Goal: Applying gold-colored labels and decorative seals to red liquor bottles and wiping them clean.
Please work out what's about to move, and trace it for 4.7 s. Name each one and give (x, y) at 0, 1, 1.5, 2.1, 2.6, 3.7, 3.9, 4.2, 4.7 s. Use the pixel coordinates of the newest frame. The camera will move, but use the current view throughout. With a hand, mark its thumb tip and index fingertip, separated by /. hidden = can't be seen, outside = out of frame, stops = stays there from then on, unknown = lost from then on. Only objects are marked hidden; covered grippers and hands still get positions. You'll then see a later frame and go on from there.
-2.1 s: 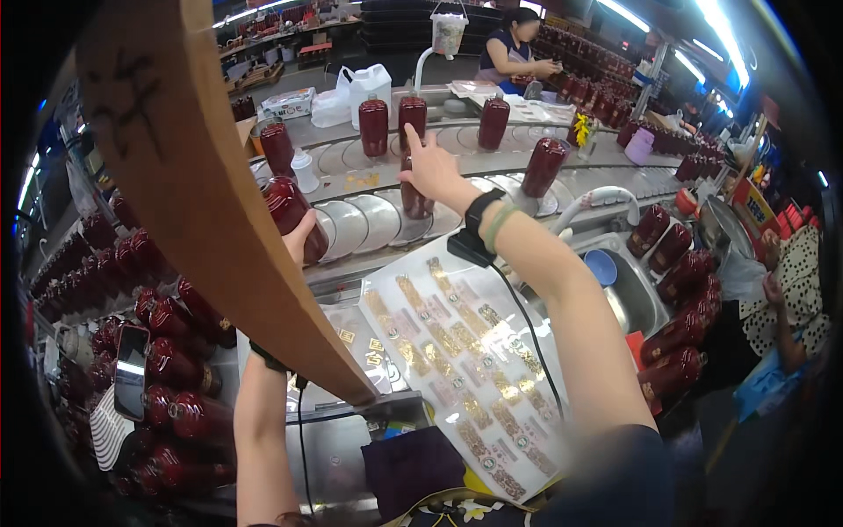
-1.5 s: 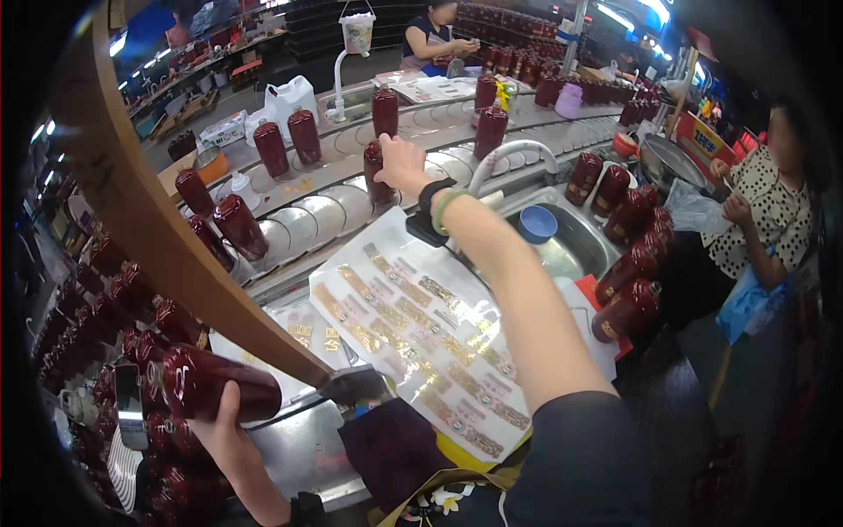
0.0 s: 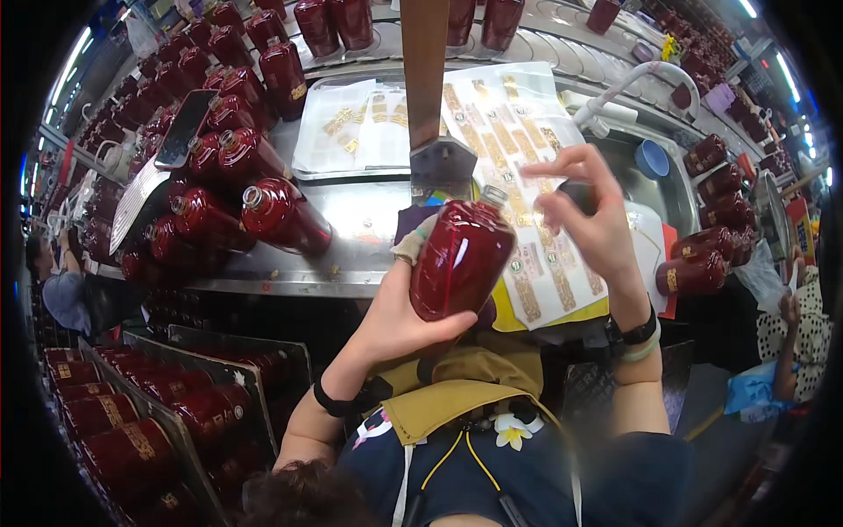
red liquor bottle: (462, 258) (452, 229) (448, 232) (445, 232) (440, 226) (444, 239) stops
gold character label: hidden hidden hidden (370, 152) (460, 218) (449, 207) (448, 210) stops
dark green scraper card: (574, 198) (489, 237) (483, 239) (483, 268) (496, 202) (491, 181) stops
left hand: (472, 317)/(438, 225) (343, 204)/(321, 186) (377, 169)/(345, 153) (369, 166)/(371, 149) (456, 245)/(454, 197) (458, 225)/(428, 185) (455, 226)/(428, 185) unknown
right hand: (531, 209)/(543, 179) (447, 249)/(479, 186) (446, 249)/(477, 188) (446, 306)/(478, 206) (466, 196)/(474, 174) (451, 181)/(457, 169) stops

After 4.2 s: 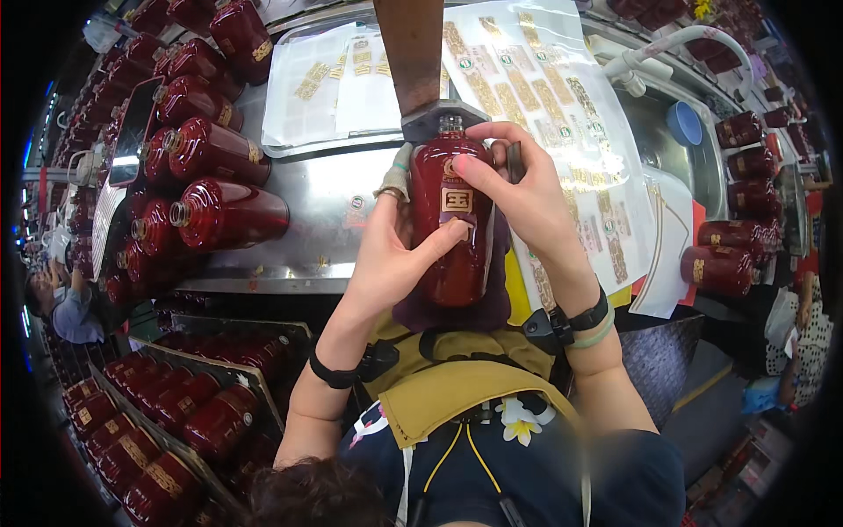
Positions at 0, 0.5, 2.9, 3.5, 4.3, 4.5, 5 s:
red liquor bottle: (452, 217) (453, 217) (427, 221) (451, 220) stops
gold character label: (457, 198) (456, 199) (418, 211) (455, 202) (457, 192) (456, 193) (456, 175)
dark green scraper card: (512, 161) (513, 161) (594, 100) (436, 125) (518, 210) (517, 209) (458, 192)
right hand: (455, 165)/(466, 139) (452, 165)/(467, 139) (605, 112)/(619, 74) (482, 138)/(449, 109) (464, 227)/(490, 158) (463, 227)/(489, 157) (478, 234)/(453, 228)

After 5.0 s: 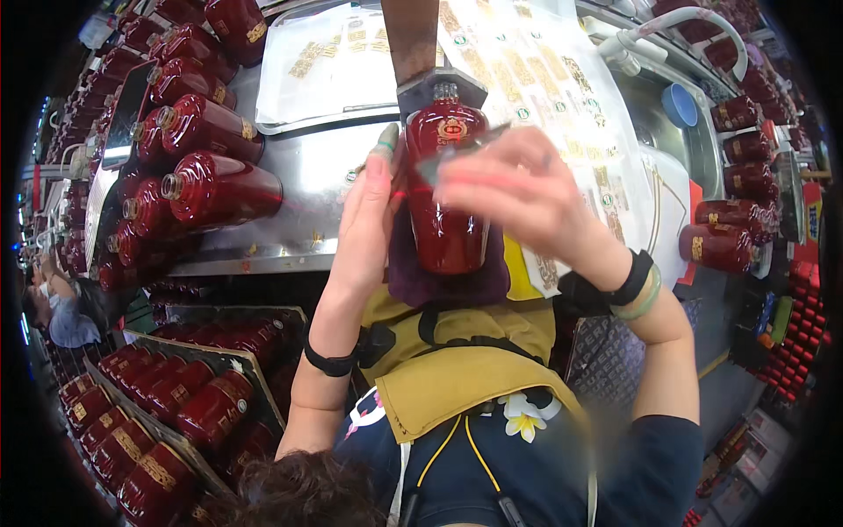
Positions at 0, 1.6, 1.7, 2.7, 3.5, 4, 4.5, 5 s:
gold character label: (452, 142) (450, 163) (453, 164) (457, 159) (449, 169) (449, 165) (454, 162) (448, 171)
dark green scraper card: (454, 155) (552, 121) (540, 111) hidden hidden (461, 130) (481, 72) (419, 100)
left hand: (373, 151)/(406, 130) (463, 207)/(471, 138) (461, 210)/(472, 141) (331, 181)/(353, 130) (359, 166)/(390, 132) (377, 150)/(395, 130) (448, 163)/(420, 127) (332, 158)/(380, 128)
right hand: (475, 199)/(450, 191) (564, 129)/(565, 101) (553, 122)/(549, 94) (440, 251)/(421, 247) (462, 222)/(442, 221) (473, 134)/(468, 111) (495, 79)/(489, 56) (448, 112)/(437, 94)

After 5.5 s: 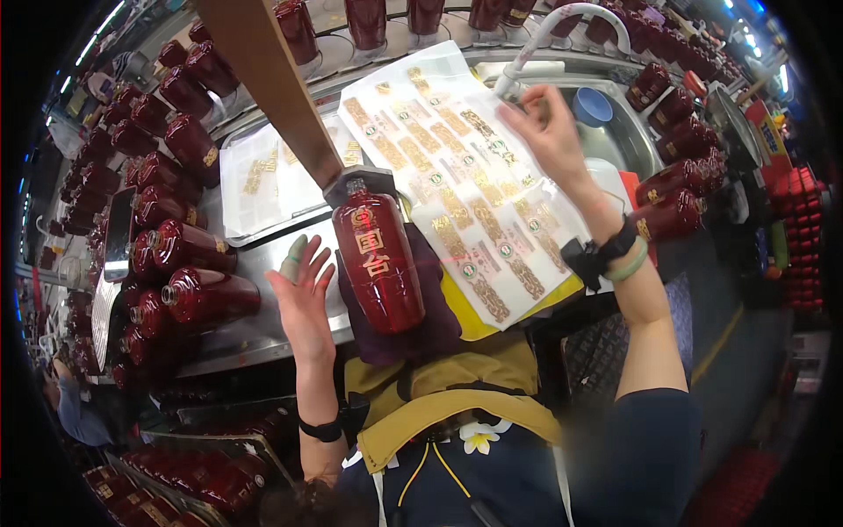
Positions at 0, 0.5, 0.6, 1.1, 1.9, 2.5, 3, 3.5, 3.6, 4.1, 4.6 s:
gold band label with green seal: (491, 142) (491, 142) (491, 142) (491, 142) (491, 142) (425, 92) (429, 73) (542, 122) (552, 128) (533, 93) (376, 176)
left hand: (266, 271)/(305, 238) (267, 270)/(303, 237) (264, 272)/(301, 239) (264, 272)/(302, 241) (251, 282)/(285, 250) (260, 271)/(292, 246) (258, 269)/(291, 242) (262, 269)/(295, 244) (262, 269)/(294, 243) (322, 233)/(315, 192) (406, 178)/(395, 129)
right hand: (501, 111)/(517, 105) (499, 133)/(476, 118) (502, 134)/(474, 122) (512, 142)/(486, 129) (441, 120)/(433, 116) (419, 80)/(413, 62) (457, 56)/(459, 50) (579, 105)/(582, 106) (568, 118)/(574, 119) (547, 72)/(548, 71) (465, 117)/(461, 112)

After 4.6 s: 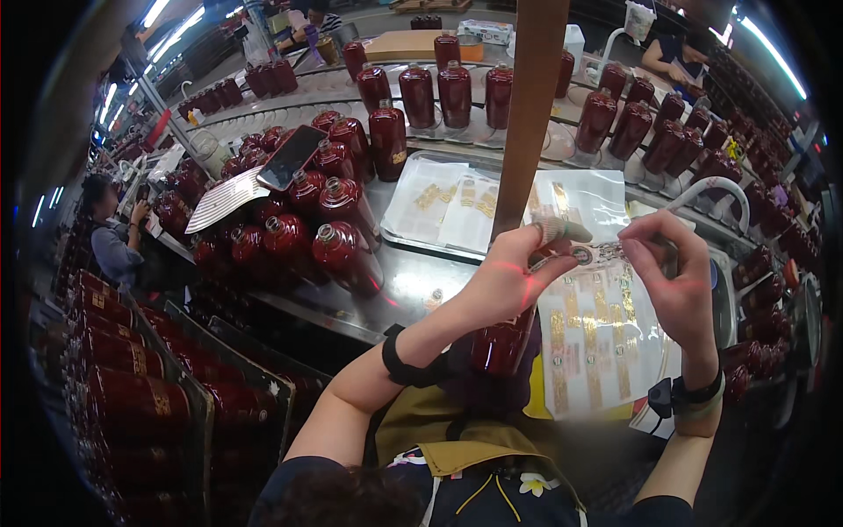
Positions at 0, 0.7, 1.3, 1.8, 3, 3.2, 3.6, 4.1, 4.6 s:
gold band label with green seal: (590, 253) (516, 271) (516, 282) (516, 287) (556, 352) (507, 381) (495, 378) (502, 340) (503, 339)
left hand: (570, 265)/(578, 228) (510, 269)/(514, 233) (518, 266)/(521, 229) (519, 269)/(515, 234) (531, 379)/(521, 364) (486, 380)/(498, 355) (464, 370)/(470, 336) (477, 332)/(480, 307) (476, 329)/(475, 307)
right hand: (629, 244)/(627, 239) (568, 486)/(566, 476) (570, 401)/(568, 393) (566, 420)/(567, 413) (567, 385)/(562, 375) (529, 396)/(536, 390) (528, 385)/(537, 383) (530, 346)/(538, 347) (529, 340)/(532, 343)

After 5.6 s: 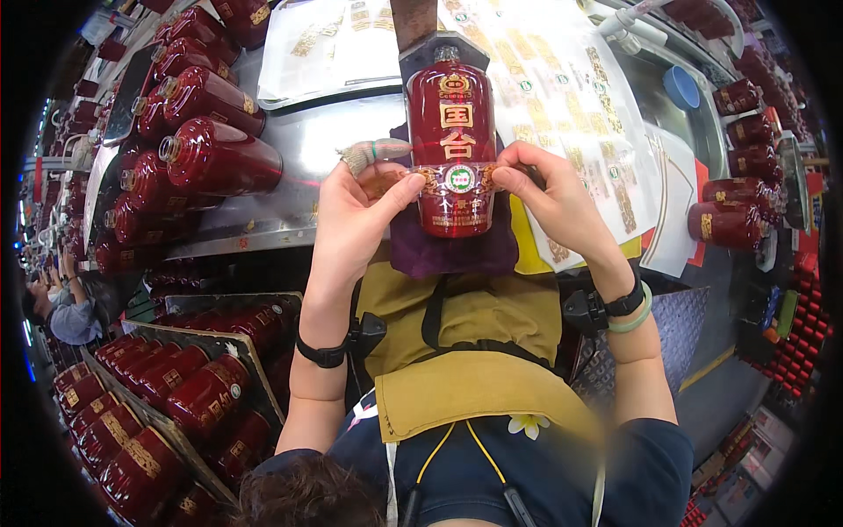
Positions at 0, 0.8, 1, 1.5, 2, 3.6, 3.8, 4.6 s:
gold character label: (457, 116) (457, 116) (457, 116) (457, 116) (457, 116) (457, 116) (457, 116) (479, 114)
dark green scraper card: hidden hidden hidden hidden hidden (555, 164) (546, 189) (519, 200)
left hand: (420, 178)/(407, 148) (418, 179)/(401, 143) (412, 176)/(398, 148) (408, 177)/(401, 145) (413, 178)/(404, 147) (416, 179)/(397, 159) (417, 179)/(403, 152) (394, 176)/(368, 137)
right hand: (493, 173)/(498, 177) (493, 178)/(501, 184) (492, 174)/(498, 178) (492, 175)/(499, 181) (493, 175)/(499, 179) (554, 142)/(545, 120) (487, 221)/(523, 129) (470, 244)/(500, 131)

